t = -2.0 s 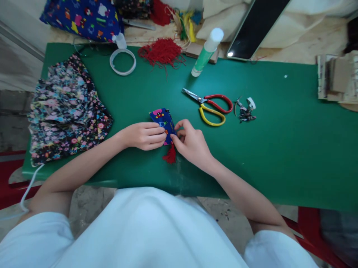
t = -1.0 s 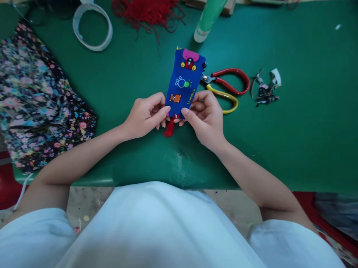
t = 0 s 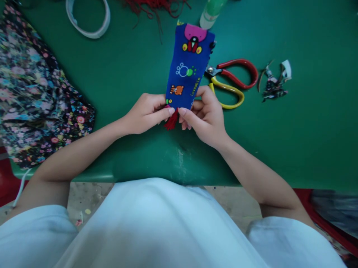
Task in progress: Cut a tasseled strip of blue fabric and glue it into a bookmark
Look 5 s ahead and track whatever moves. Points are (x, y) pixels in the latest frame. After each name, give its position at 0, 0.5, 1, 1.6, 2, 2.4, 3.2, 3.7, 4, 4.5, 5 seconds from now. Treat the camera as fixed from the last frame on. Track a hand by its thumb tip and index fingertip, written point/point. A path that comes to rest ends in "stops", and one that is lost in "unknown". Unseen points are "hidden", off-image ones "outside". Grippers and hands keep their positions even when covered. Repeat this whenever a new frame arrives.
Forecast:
blue fabric bookmark with red tassel: (187, 70) (193, 74) (194, 93) (193, 91) (192, 94) (181, 110) (173, 118) (172, 119) (172, 123) (173, 127) (173, 128)
left hand: (178, 110)/(170, 118) (182, 110)/(174, 119) (174, 119)/(170, 126) (172, 117)/(162, 124) (172, 118)/(165, 124) (178, 122)/(171, 124) (181, 111)/(176, 115) (178, 98)/(162, 118) (178, 105)/(158, 120) (178, 112)/(161, 124) (179, 115)/(163, 126)
right hand: (176, 110)/(186, 99) (177, 109)/(180, 103) (186, 107)/(191, 96) (211, 82)/(217, 88) (213, 80)/(221, 88) (199, 96)/(209, 86) (178, 112)/(189, 122) (180, 110)/(187, 121) (179, 114)/(188, 124) (181, 110)/(186, 110) (183, 109)/(190, 111)

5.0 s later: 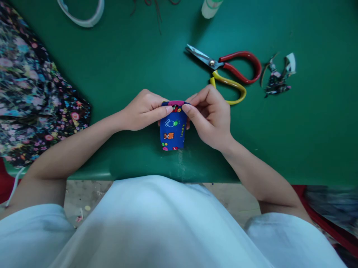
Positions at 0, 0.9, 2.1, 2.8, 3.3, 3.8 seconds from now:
blue fabric bookmark with red tassel: (173, 125) (167, 96) (168, 99) (170, 103) stops
green and white glue bottle: (212, 7) (212, 7) (212, 7) hidden (176, 46) (164, 56)
left hand: (178, 111)/(162, 122) (159, 68)/(151, 85) (164, 90)/(164, 88) (173, 126)/(177, 110) (169, 124)/(179, 112) (171, 123)/(179, 112)
right hand: (183, 104)/(190, 107) (173, 126)/(172, 119) (209, 27)/outside (168, 1)/outside unknown

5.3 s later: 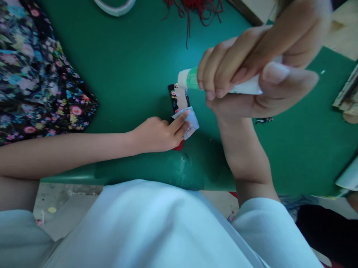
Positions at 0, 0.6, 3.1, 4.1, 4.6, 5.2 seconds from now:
green and white glue bottle: (224, 80) (191, 83) (201, 66) hidden (191, 87) (190, 102)
right hand: (263, 48)/(227, 81) (200, 43)/(195, 84) (215, 7)/(190, 64) unknown

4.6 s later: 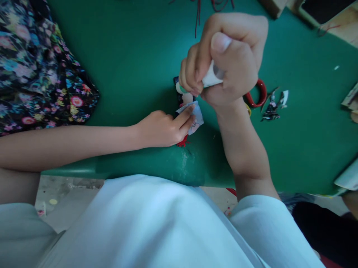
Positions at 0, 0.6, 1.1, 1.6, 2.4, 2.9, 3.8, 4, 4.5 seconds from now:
green and white glue bottle: (201, 77) (200, 94) (207, 91) (210, 81) (230, 71) (221, 84) (212, 97) (209, 99) (217, 103)
right hand: (207, 36)/(204, 73) (201, 68)/(202, 98) (214, 64)/(215, 94) (216, 42)/(213, 79) (257, 24)/(246, 68) (235, 51)/(233, 83) (224, 71)/(220, 99) (220, 78)/(217, 106) (239, 81)/(222, 109)

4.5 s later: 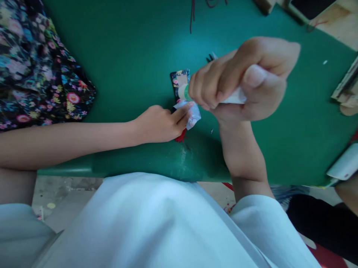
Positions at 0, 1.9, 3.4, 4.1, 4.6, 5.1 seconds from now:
green and white glue bottle: hidden (261, 54) hidden outside outside outside
left hand: (178, 123)/(188, 115) (177, 124)/(188, 115) (181, 126)/(189, 113) (177, 120)/(192, 104) (170, 102)/(192, 62) (176, 104)/(190, 77)

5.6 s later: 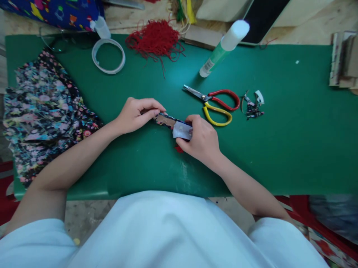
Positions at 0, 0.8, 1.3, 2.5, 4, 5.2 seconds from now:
blue fabric bookmark with red tassel: (175, 127) (178, 133) (180, 139) (184, 136) stops
left hand: (160, 110)/(164, 112) (163, 111)/(165, 112) (165, 117)/(169, 117) (156, 137)/(177, 116) (166, 137)/(168, 130) (163, 132)/(158, 123)
right hand: (179, 134)/(183, 123) (188, 126)/(185, 125) (182, 129)/(182, 132) (182, 132)/(185, 132) (182, 128)/(185, 130) (182, 132)/(182, 131)

